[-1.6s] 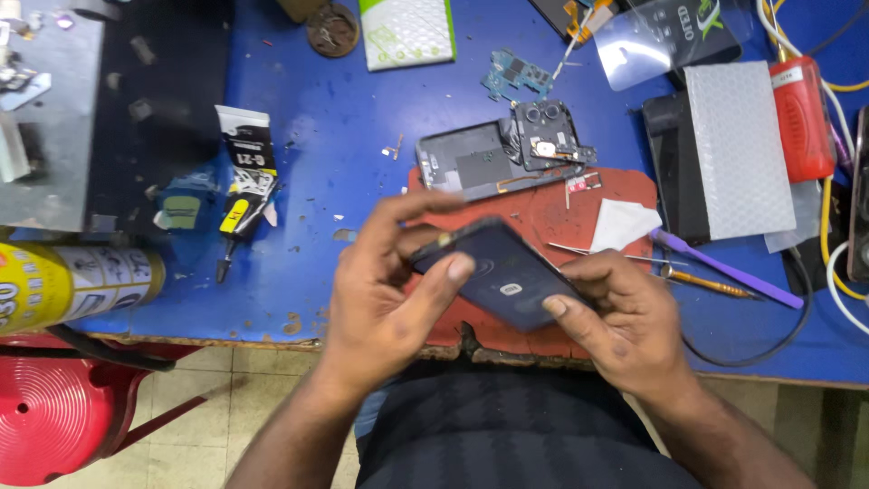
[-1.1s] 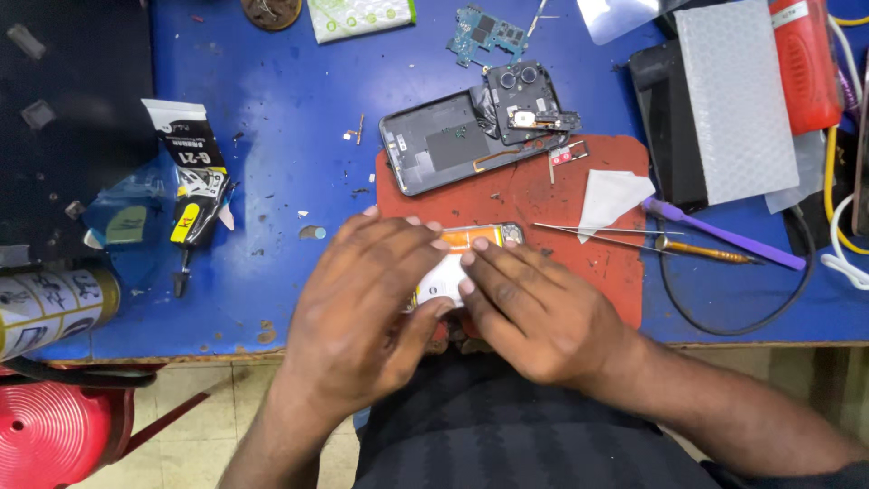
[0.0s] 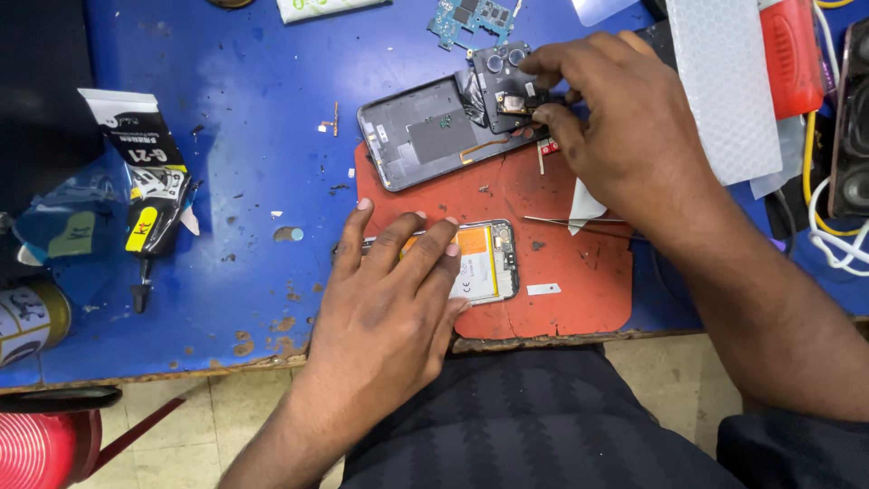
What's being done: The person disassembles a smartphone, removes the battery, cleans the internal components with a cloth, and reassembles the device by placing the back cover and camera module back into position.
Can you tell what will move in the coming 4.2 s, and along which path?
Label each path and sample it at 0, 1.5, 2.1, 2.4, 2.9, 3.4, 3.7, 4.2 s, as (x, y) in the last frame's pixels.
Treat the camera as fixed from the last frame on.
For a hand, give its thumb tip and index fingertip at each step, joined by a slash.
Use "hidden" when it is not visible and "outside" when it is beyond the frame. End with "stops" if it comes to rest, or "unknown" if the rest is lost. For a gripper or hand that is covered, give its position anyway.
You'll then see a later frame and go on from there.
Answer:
small black speaker cover: (524, 105) (498, 253) (495, 256) (491, 244) stops
left hand: (456, 305)/(452, 252) (446, 311)/(465, 263) (451, 309)/(471, 280) (461, 316)/(484, 274) (461, 321)/(480, 277) (459, 317)/(487, 273) (457, 321)/(485, 274) (450, 322)/(475, 277)
right hand: (547, 112)/(535, 68) (506, 252)/(499, 232) (495, 268)/(486, 221) (488, 270)/(491, 212) (492, 276)/(484, 223) (507, 271)/(492, 226) (533, 259)/(501, 238) (541, 284)/(502, 270)

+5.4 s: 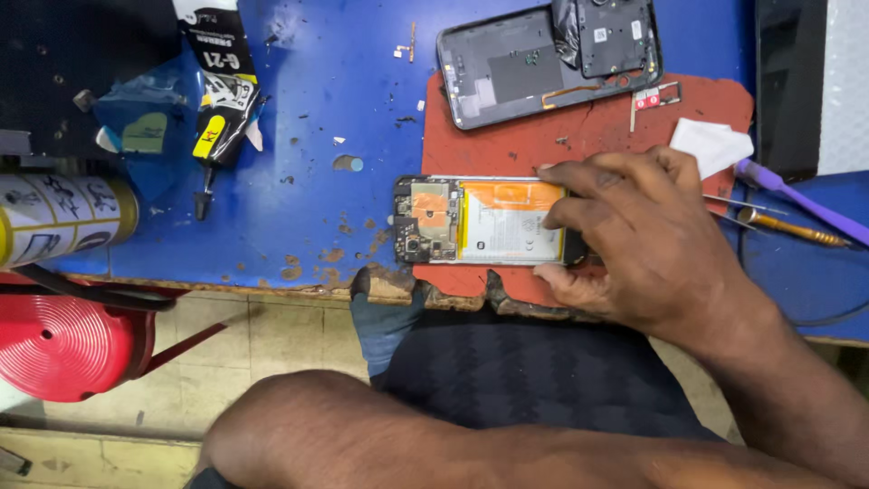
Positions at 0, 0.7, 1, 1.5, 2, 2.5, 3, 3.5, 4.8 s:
opened smartphone with exposed battery: (489, 220) (531, 225) (540, 215) (568, 205) (569, 217) stops
small black speaker cover: (574, 242) (620, 250) (621, 243) (622, 229) stops
gold precision screwdriver: (785, 227) (785, 227) (785, 227) (792, 244) (844, 50) (641, 16) (763, 147) (751, 196) (649, 212)
left hand: (565, 452)/(581, 421) (475, 254)/(484, 240) (500, 226)/(514, 210) (483, 192)/(492, 187) outside outside (620, 189)/(625, 157) (619, 191)/(615, 170) (582, 229)/(571, 194)
right hand: (545, 271)/(559, 215) (575, 280)/(606, 229) (609, 268)/(617, 238) (787, 262)/(799, 238) (794, 82)/outside (596, 43)/outside (717, 160)/(834, 121) (712, 208)/(800, 196) (631, 239)/(678, 202)

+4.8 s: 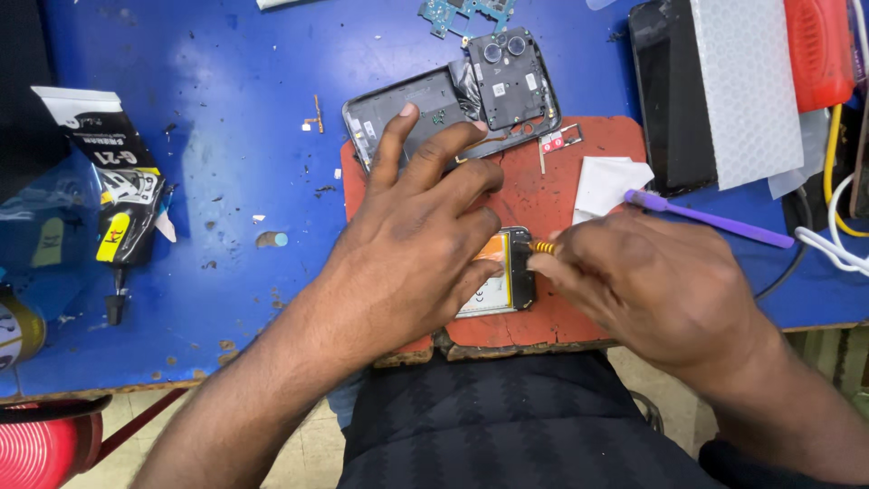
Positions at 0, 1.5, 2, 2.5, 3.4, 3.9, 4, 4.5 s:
gold precision screwdriver: (550, 249) (550, 229) (519, 60) (628, 201) (591, 288) (570, 295) (567, 292) (557, 290)
left hand: (492, 273)/(475, 240) (414, 159)/(419, 158) (389, 147)/(402, 133) (505, 221)/(495, 206) (490, 288)/(500, 232) (492, 288)/(503, 234) (492, 289)/(501, 235) (490, 284)/(496, 237)
right hand: (541, 274)/(573, 236) (558, 249)/(563, 207) (508, 75)/(535, 29) (589, 202)/(676, 177) (578, 289)/(617, 294) (550, 306)/(596, 295) (551, 314)/(600, 285) (554, 307)/(592, 292)

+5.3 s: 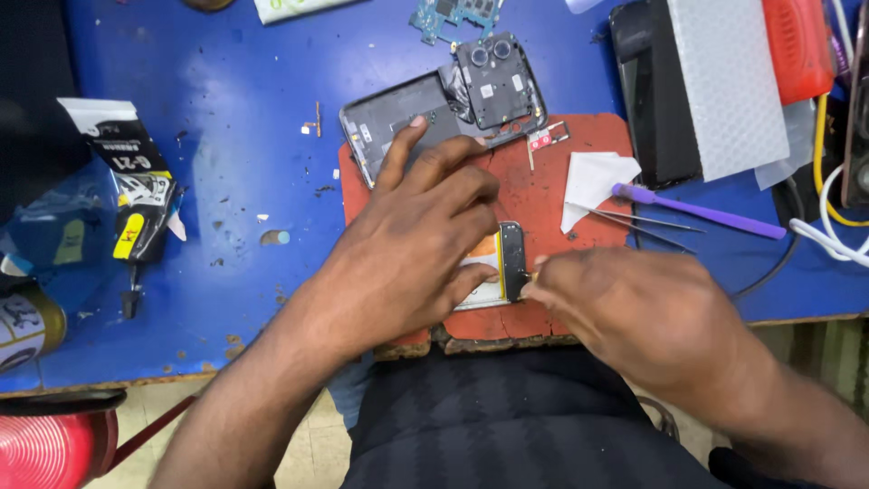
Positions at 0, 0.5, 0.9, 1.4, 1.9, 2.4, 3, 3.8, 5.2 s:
gold precision screwdriver: (535, 277) (510, 61) (592, 139) (599, 191) (578, 228) (563, 237) (557, 240) (538, 232) (573, 117)
left hand: (487, 269)/(486, 227) (376, 117)/(382, 113) (468, 190)/(456, 150) (486, 211)/(476, 200) (488, 258)/(488, 209) (482, 261)/(476, 228) (480, 262)/(476, 226) (483, 261)/(474, 228) (450, 185)/(435, 148)
right hand: (538, 310)/(552, 281) (498, 79)/(529, 37) (558, 150)/(625, 118) (564, 202)/(645, 170) (566, 241)/(597, 221) (557, 253)/(584, 234) (557, 253)/(587, 249) (545, 263)/(550, 237) (545, 138)/(601, 87)

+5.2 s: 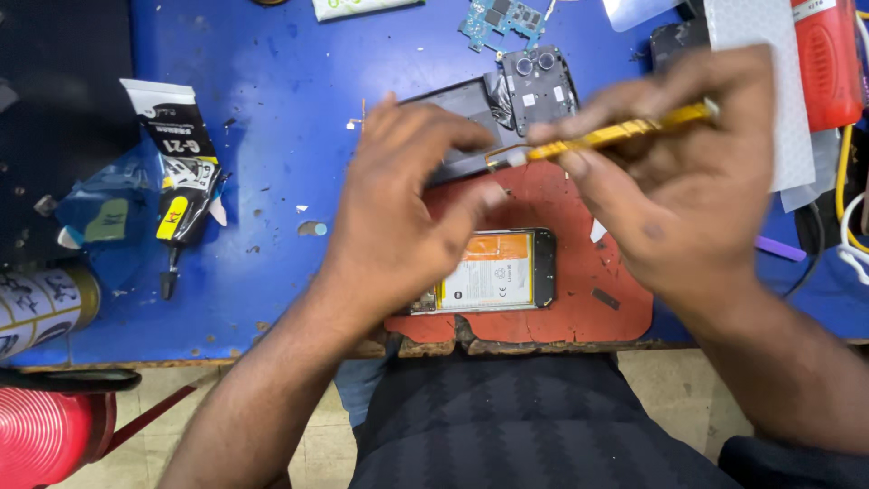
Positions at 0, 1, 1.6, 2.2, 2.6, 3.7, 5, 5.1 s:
gold precision screwdriver: (611, 133) (641, 189) (636, 201) (591, 320) (572, 314) (560, 317) (646, 275) (642, 274)
left hand: (486, 192)/(475, 155) (516, 213)/(510, 208) (512, 214)/(512, 206) (512, 269)/(499, 268) (509, 271)/(500, 269) (503, 284)/(496, 270) (530, 281)/(508, 256) (529, 283)/(509, 257)
right hand: (581, 151)/(641, 107) (613, 200)/(688, 175) (611, 206)/(683, 186) (584, 336)/(626, 344) (566, 337)/(594, 320) (562, 348)/(573, 330) (613, 279)/(703, 261) (609, 279)/(694, 261)

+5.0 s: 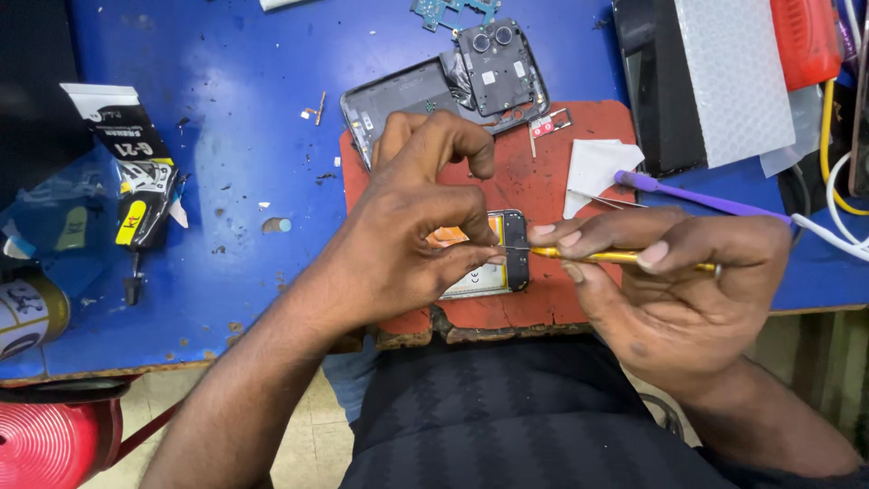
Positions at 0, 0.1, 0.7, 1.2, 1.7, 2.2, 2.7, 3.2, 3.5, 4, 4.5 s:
gold precision screwdriver: (611, 255) (607, 255) (578, 265) (586, 306) (574, 313) (553, 294) (551, 292) (545, 296) (538, 326) (618, 208) (600, 206)
left hand: (498, 268)/(472, 243) (497, 269)/(473, 245) (491, 266)/(472, 242) (477, 284)/(490, 223) (480, 286)/(490, 221) (477, 285)/(490, 222) (480, 286)/(496, 222) (479, 283)/(496, 221) (475, 284)/(491, 223) (515, 271)/(543, 204) (512, 240)/(496, 227)
right hand: (580, 262)/(666, 239) (576, 262)/(658, 239) (553, 272)/(612, 255) (564, 319)/(605, 316) (549, 327)/(589, 315) (544, 325)/(567, 304) (542, 311)/(572, 304) (556, 331)/(564, 314) (554, 333)/(553, 315) (592, 217)/(656, 183) (573, 214)/(642, 197)

